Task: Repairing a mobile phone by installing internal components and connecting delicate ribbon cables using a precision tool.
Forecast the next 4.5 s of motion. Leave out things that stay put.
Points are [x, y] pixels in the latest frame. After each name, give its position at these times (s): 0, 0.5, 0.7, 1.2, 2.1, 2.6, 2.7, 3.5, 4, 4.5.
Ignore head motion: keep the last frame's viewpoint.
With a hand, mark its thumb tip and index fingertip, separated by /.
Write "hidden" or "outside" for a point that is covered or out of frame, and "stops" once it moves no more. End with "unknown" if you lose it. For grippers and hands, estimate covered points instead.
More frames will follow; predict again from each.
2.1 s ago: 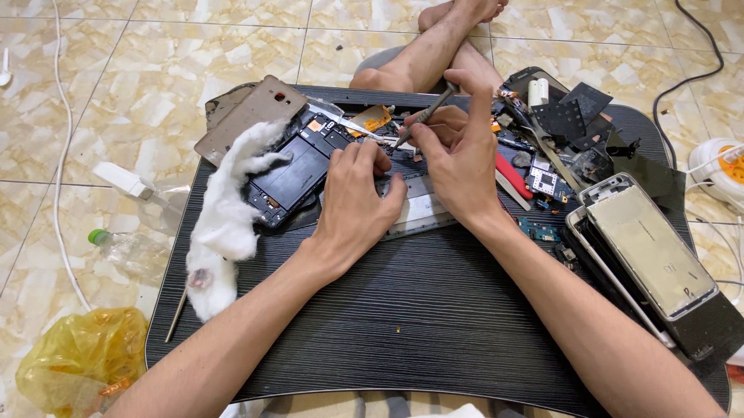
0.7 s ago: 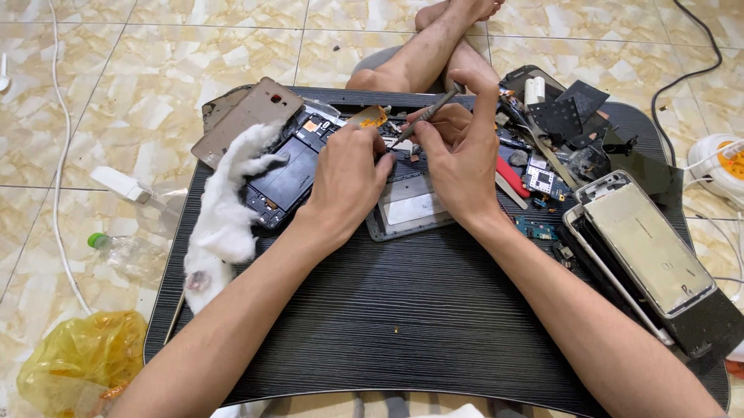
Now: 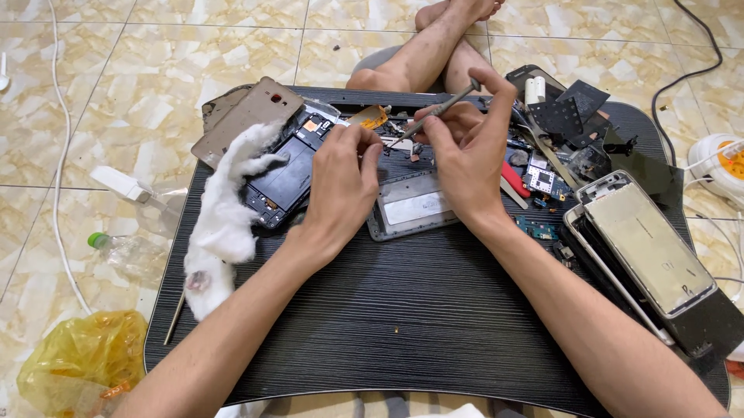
gray precision screwdriver: [435, 115] [445, 112] [442, 114] [439, 113] [422, 124] [432, 134] [432, 134] [417, 133] [420, 134] [421, 138]
left hand: [375, 148]/[379, 150] [382, 144]/[387, 152] [381, 144]/[386, 152] [382, 145]/[386, 152] [364, 139]/[371, 137] [391, 162]/[388, 161] [391, 162]/[388, 160] [386, 164]/[389, 158] [392, 171]/[391, 168] [391, 172]/[392, 167]
right hand: [428, 115]/[464, 77] [438, 111]/[483, 76] [433, 112]/[478, 76] [432, 114]/[476, 74] [403, 142]/[442, 83] [419, 148]/[455, 87] [423, 149]/[455, 89] [413, 149]/[425, 91] [405, 149]/[429, 95] [402, 154]/[429, 108]

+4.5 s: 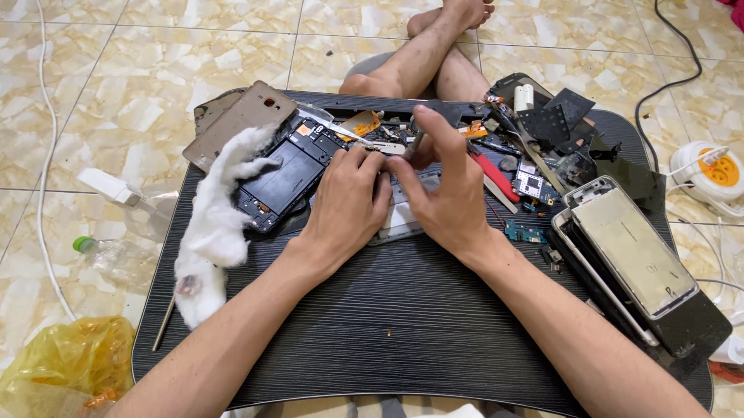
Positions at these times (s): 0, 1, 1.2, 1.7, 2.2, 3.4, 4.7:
gray precision screwdriver: [414, 143] [413, 136] [413, 137] [412, 135] [404, 138] [404, 137] [395, 122]
left hand: [384, 176]/[385, 171] [386, 175]/[385, 170] [386, 175]/[384, 171] [385, 176]/[384, 172] [384, 177]/[383, 171] [380, 175]/[369, 161] [381, 176]/[354, 167]
right hand: [395, 158]/[422, 114] [408, 155]/[424, 91] [400, 153]/[422, 97] [402, 152]/[424, 94] [397, 154]/[411, 102] [402, 158]/[409, 100] [386, 128]/[412, 96]

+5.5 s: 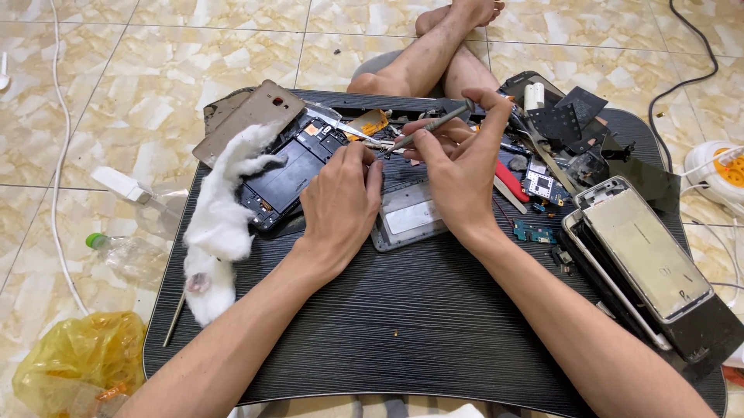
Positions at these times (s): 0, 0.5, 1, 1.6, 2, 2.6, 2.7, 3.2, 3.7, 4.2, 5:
gray precision screwdriver: [428, 127] [427, 130] [428, 130] [431, 131] [434, 131] [437, 132] [437, 131] [442, 130] [429, 131] [437, 145] [459, 142]
left hand: [379, 162]/[369, 167] [380, 164]/[371, 167] [382, 164]/[372, 166] [389, 162]/[378, 164] [382, 161]/[382, 161] [380, 161]/[381, 161] [380, 162]/[381, 162] [382, 161]/[381, 162] [384, 163]/[384, 163] [411, 175]/[411, 168] [436, 225]/[414, 179]
right hand: [418, 128]/[459, 103] [417, 134]/[456, 107] [419, 136]/[457, 105] [422, 134]/[463, 103] [421, 134]/[464, 106] [428, 132]/[470, 106] [428, 130]/[470, 106] [430, 133]/[471, 107] [419, 136]/[459, 99] [423, 160]/[462, 106] [446, 154]/[494, 98]

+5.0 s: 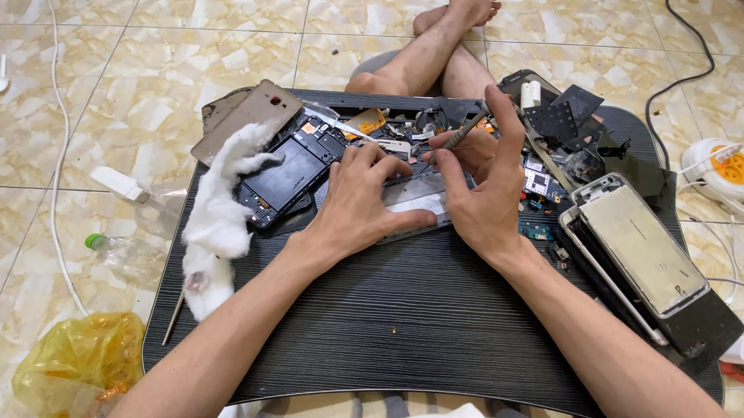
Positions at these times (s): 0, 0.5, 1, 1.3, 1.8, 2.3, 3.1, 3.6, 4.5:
gray precision screwdriver: [455, 139] [455, 138] [445, 140] [446, 138] [441, 139] [442, 137] [445, 136] [445, 136] [439, 135]
left hand: [433, 222]/[411, 177] [432, 210]/[410, 173] [432, 211]/[412, 173] [431, 209]/[412, 173] [448, 235]/[414, 174] [445, 238]/[419, 170] stops
right hand: [442, 151]/[489, 95] [440, 151]/[483, 96] [432, 153]/[469, 97] [443, 155]/[469, 92] [429, 152]/[463, 95] [425, 148]/[460, 93] [423, 146]/[461, 96] [425, 145]/[471, 96] [426, 151]/[451, 99]

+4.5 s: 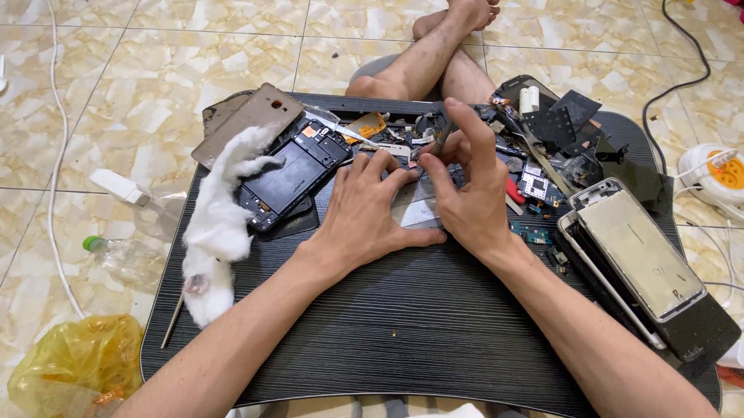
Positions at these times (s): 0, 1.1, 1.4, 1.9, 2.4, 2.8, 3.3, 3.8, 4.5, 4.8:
gray precision screwdriver: [439, 139] [444, 142] [440, 139] [434, 141] [439, 140] [432, 142] [496, 119] [483, 129] [412, 121] [395, 125]
left hand: [442, 241]/[418, 174] [443, 239]/[419, 173] [443, 240]/[417, 175] [446, 239]/[415, 179] [446, 239]/[414, 179] [443, 236]/[413, 181] [436, 236]/[409, 174] [430, 234]/[410, 167] [432, 238]/[401, 195] [437, 240]/[401, 189]
right hand: [426, 155]/[452, 104] [428, 150]/[464, 100] [432, 155]/[457, 95] [421, 153]/[444, 102] [430, 150]/[457, 92] [418, 149]/[438, 98] [477, 118]/[552, 68] [465, 127]/[522, 84] [400, 123]/[428, 93] [390, 123]/[417, 98]

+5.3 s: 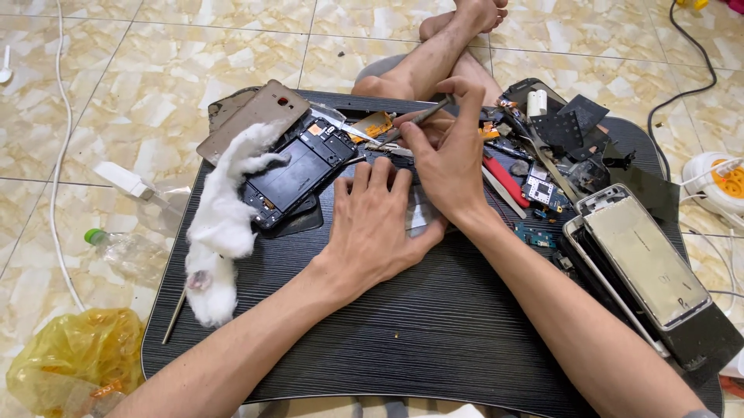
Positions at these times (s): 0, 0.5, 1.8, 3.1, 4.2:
gray precision screwdriver: [412, 122] [439, 122] [461, 143] [465, 134] [464, 137]
left hand: [444, 220]/[404, 185] [407, 179]/[395, 176] [404, 172]/[406, 173] [420, 183]/[409, 165] [444, 230]/[415, 176]
right hand: [403, 123]/[436, 96] [426, 122]/[466, 95] [449, 141]/[493, 121] [453, 142]/[509, 89] [456, 143]/[503, 83]

